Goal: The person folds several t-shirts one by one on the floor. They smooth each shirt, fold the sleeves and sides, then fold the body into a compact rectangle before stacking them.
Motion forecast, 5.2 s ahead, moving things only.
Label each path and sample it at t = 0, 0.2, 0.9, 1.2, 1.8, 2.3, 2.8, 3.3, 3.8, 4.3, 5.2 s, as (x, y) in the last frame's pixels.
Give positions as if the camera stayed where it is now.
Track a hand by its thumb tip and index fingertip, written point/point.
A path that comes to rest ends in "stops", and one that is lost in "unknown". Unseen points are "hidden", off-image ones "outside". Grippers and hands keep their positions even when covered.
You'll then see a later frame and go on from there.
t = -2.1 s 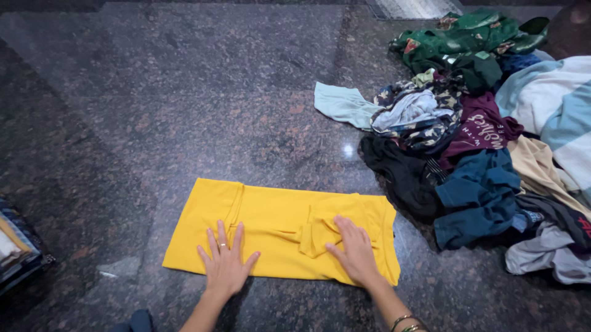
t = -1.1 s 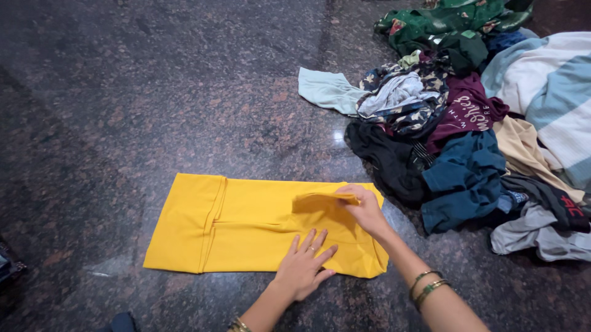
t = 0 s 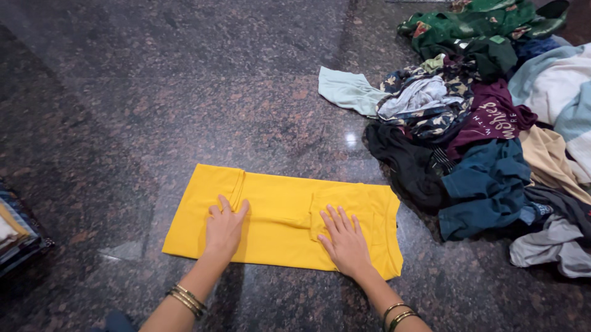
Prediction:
yellow t-shirt: (284, 221) (284, 221) (284, 222) (286, 222) (289, 221) (318, 223) (328, 232) (328, 230) (329, 228) (330, 206) (315, 195)
left hand: (232, 219)/(242, 201) (233, 220)/(235, 202) (231, 216)/(233, 206) (222, 209)/(224, 206) (210, 205)/(208, 176) (373, 223)/(366, 183) (306, 232)/(306, 207) (310, 249)/(310, 220) (276, 217)/(258, 215) (336, 233)/(357, 212) (281, 227)/(266, 221)
right hand: (320, 238)/(324, 212) (320, 238)/(324, 213) (320, 238)/(324, 213) (320, 238)/(325, 212) (321, 238)/(325, 212) (382, 215)/(362, 206) (372, 221)/(376, 203) (379, 222)/(395, 205) (339, 230)/(355, 207) (376, 181)/(341, 175) (342, 234)/(340, 211)

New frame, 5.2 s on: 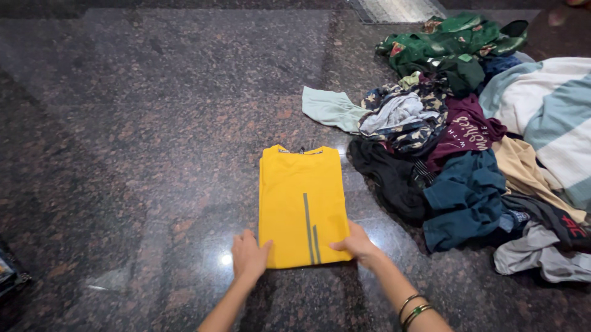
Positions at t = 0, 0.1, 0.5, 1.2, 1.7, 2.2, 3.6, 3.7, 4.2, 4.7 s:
yellow t-shirt: (303, 208) (310, 210) (327, 210) (447, 298) outside outside outside outside stops
dark teal printed t-shirt: (464, 198) (464, 198) (464, 198) (464, 198) (464, 198) (464, 198) (464, 198) (464, 198) (474, 195) (406, 171)
left hand: (270, 241)/(255, 236) (285, 249)/(275, 249) (343, 264)/(342, 286) (389, 298)/(368, 285) outside/(501, 331) outside outside/(538, 331) (516, 331)/(519, 308) (457, 206)/(428, 195) (389, 174)/(402, 160)
right hand: (331, 245)/(328, 223) (347, 240)/(345, 225) (362, 244)/(375, 226) outside outside outside outside outside (448, 230)/(454, 211) (448, 190)/(455, 145)

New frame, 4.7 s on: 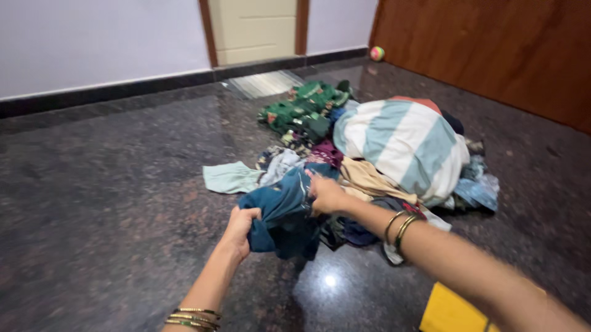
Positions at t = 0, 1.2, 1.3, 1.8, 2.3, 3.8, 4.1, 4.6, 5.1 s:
dark teal printed t-shirt: (284, 210) (170, 151) (177, 156) (141, 229) (184, 212) (156, 202) (161, 205) (203, 181) (219, 184)
left hand: (261, 220)/(268, 205) (130, 141)/(47, 117) (128, 159)/(136, 149) (156, 102)/(173, 100) (118, 79)/(160, 108) (116, 75)/(138, 89) (136, 93)/(157, 110) (172, 183)/(179, 154) (173, 162)/(151, 142)
right hand: (313, 214)/(308, 180) (207, 44)/(176, 51) (216, 45)/(185, 52) (171, 148)/(158, 126) (141, 94)/(146, 97) (158, 87)/(155, 70) (150, 97)/(145, 87) (201, 10)/(196, 7) outside

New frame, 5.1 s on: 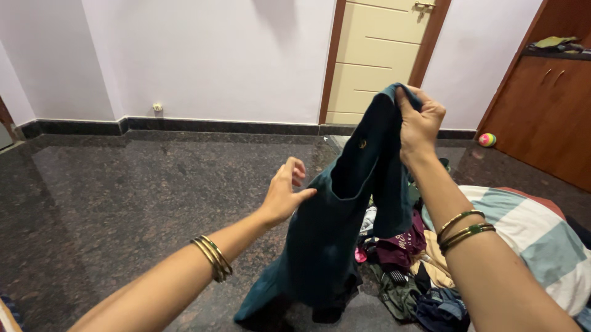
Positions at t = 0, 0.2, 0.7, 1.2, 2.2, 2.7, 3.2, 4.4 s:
dark teal printed t-shirt: (334, 217) (335, 213) (303, 182) (273, 175) (267, 149) (256, 169) (253, 131) (211, 250)
left hand: (314, 190)/(303, 173) (318, 196)/(310, 184) (230, 75)/(231, 80) (188, 93)/(193, 66) (133, 96)/(138, 94) (135, 93)/(152, 96) (180, 65)/(187, 52) (214, 312)/(221, 306)
right hand: (397, 88)/(394, 88) (385, 83)/(382, 84) (376, 107)/(377, 108) (361, 122)/(357, 112) (397, 99)/(388, 84) (387, 88)/(387, 83) (347, 81)/(337, 66) (321, 287)/(325, 282)

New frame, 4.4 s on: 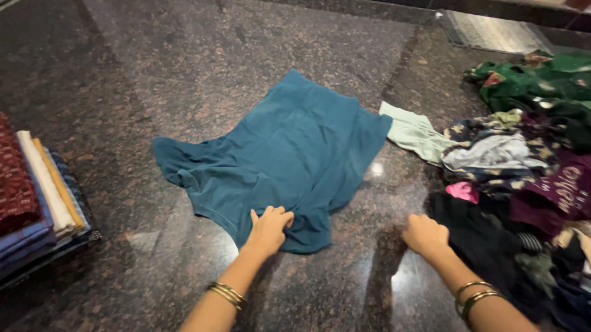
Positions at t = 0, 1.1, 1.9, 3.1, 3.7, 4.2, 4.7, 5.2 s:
dark teal printed t-shirt: (282, 161) (258, 192) (267, 193) (287, 250) (302, 252) (297, 230) (295, 210) (296, 221)
left hand: (280, 232)/(288, 227) (231, 245)/(209, 233) (219, 291)/(217, 268) (221, 244)/(210, 217) (201, 195)/(194, 181) (209, 170)/(206, 153) (224, 141)/(210, 119) (196, 242)/(186, 214)
right hand: (407, 233)/(413, 228) (384, 203)/(393, 205) (409, 211)/(411, 220) (362, 231)/(372, 204) (402, 200)/(408, 187) (389, 176)/(393, 159) (372, 153)/(382, 134) (389, 224)/(402, 198)

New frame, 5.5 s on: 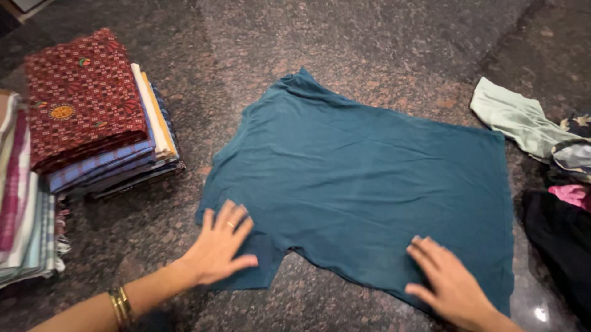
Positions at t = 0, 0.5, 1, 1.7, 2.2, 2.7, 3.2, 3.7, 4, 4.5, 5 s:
dark teal printed t-shirt: (360, 189) (355, 175) (360, 166) (354, 170) (358, 186) (369, 194) (371, 194) (368, 191) (365, 191) (365, 191) (375, 199)
left hand: (253, 259)/(248, 218) (214, 225)/(227, 217) (236, 138)/(229, 152) (217, 185)/(207, 170) (257, 197)/(249, 187) (246, 188)/(250, 206) (252, 197)/(243, 190) (279, 206)/(274, 183) (326, 179)/(321, 160) (336, 144)/(343, 130) (323, 130)/(324, 116)
right hand: (410, 285)/(414, 246) (467, 273)/(449, 250) (486, 223)/(497, 214) (491, 236)/(495, 242) (365, 220)/(373, 215) (296, 168)/(291, 152) (302, 216)/(289, 207) (317, 216)/(313, 196) (363, 182)/(370, 164) (454, 162)/(446, 142) (469, 166)/(480, 150)

